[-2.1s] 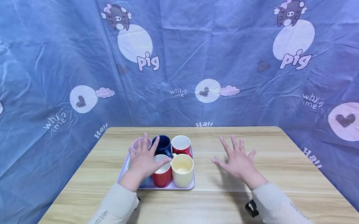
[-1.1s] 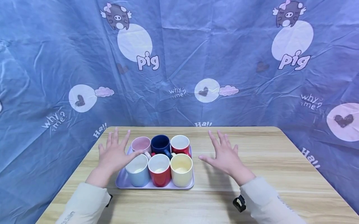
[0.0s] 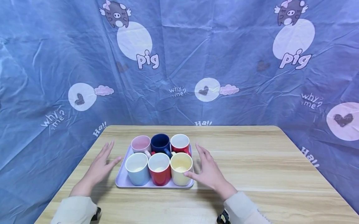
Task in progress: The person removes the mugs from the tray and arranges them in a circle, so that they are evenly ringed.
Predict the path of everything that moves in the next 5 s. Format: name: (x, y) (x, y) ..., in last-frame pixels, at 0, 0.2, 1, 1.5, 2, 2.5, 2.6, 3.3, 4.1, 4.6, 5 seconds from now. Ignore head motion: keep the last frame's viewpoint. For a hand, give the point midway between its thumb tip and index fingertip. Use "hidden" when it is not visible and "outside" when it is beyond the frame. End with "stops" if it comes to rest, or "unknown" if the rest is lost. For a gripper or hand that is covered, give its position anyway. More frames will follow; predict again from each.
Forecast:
cream yellow mug: (182, 169) (182, 169) (182, 169) (182, 169) (182, 168) (183, 167) (184, 167) (196, 141) (221, 132) (228, 134) (230, 135)
left hand: (117, 150) (116, 152) (118, 166) (120, 172) stops
right hand: (194, 159) (192, 161) (188, 166) (185, 167) (186, 166) (187, 165) (188, 164) (201, 138) (228, 129) (234, 131) (237, 132)

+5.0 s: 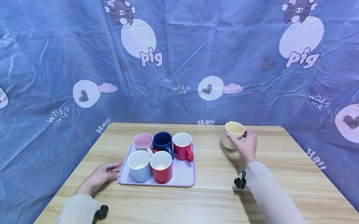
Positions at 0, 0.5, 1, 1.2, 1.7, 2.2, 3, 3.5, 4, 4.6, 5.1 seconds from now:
right hand: (240, 132) (241, 133) (240, 134) (240, 134) (244, 131) (245, 131) (214, 144) (189, 156) (173, 164) (166, 165) (165, 165)

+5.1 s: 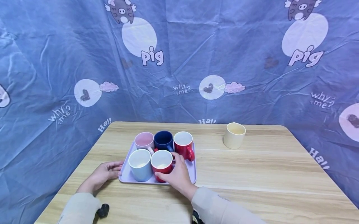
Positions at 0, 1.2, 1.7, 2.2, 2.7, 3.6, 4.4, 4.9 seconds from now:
red mug with white interior: (162, 166) (170, 140) (193, 131) (217, 127) (240, 126) (262, 132) (258, 144) (255, 146)
right hand: (165, 164) (175, 137) (197, 128) (224, 124) (248, 122) (271, 129) (267, 141) (264, 143)

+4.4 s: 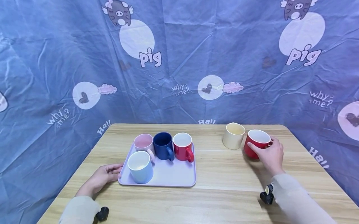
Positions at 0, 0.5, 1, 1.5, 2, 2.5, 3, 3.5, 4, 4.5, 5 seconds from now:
right hand: (266, 141) (263, 143) (262, 142) (262, 142) (266, 144) (260, 145) (227, 149) (196, 156) (170, 164) (154, 167) (145, 165)

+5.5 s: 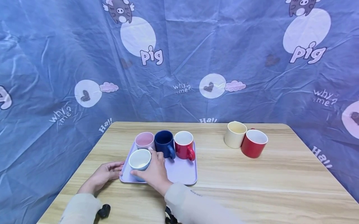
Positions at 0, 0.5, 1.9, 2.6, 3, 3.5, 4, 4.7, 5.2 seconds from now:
light blue mug: (141, 165) (139, 165) (183, 118) (213, 121) (218, 130) (219, 139) (220, 142) stops
right hand: (142, 161) (140, 162) (186, 112) (218, 117) (223, 125) (224, 135) (225, 139) (227, 139) (228, 139)

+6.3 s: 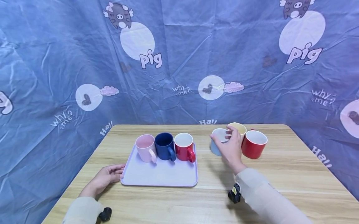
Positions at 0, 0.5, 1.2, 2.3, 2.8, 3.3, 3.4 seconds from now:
red mug with white interior: (184, 146) (184, 146) (184, 147) (186, 143) (194, 150) (210, 156) (214, 157)
right hand: (224, 132) (207, 145) (194, 156) (196, 155) (208, 160) (230, 166) (234, 167)

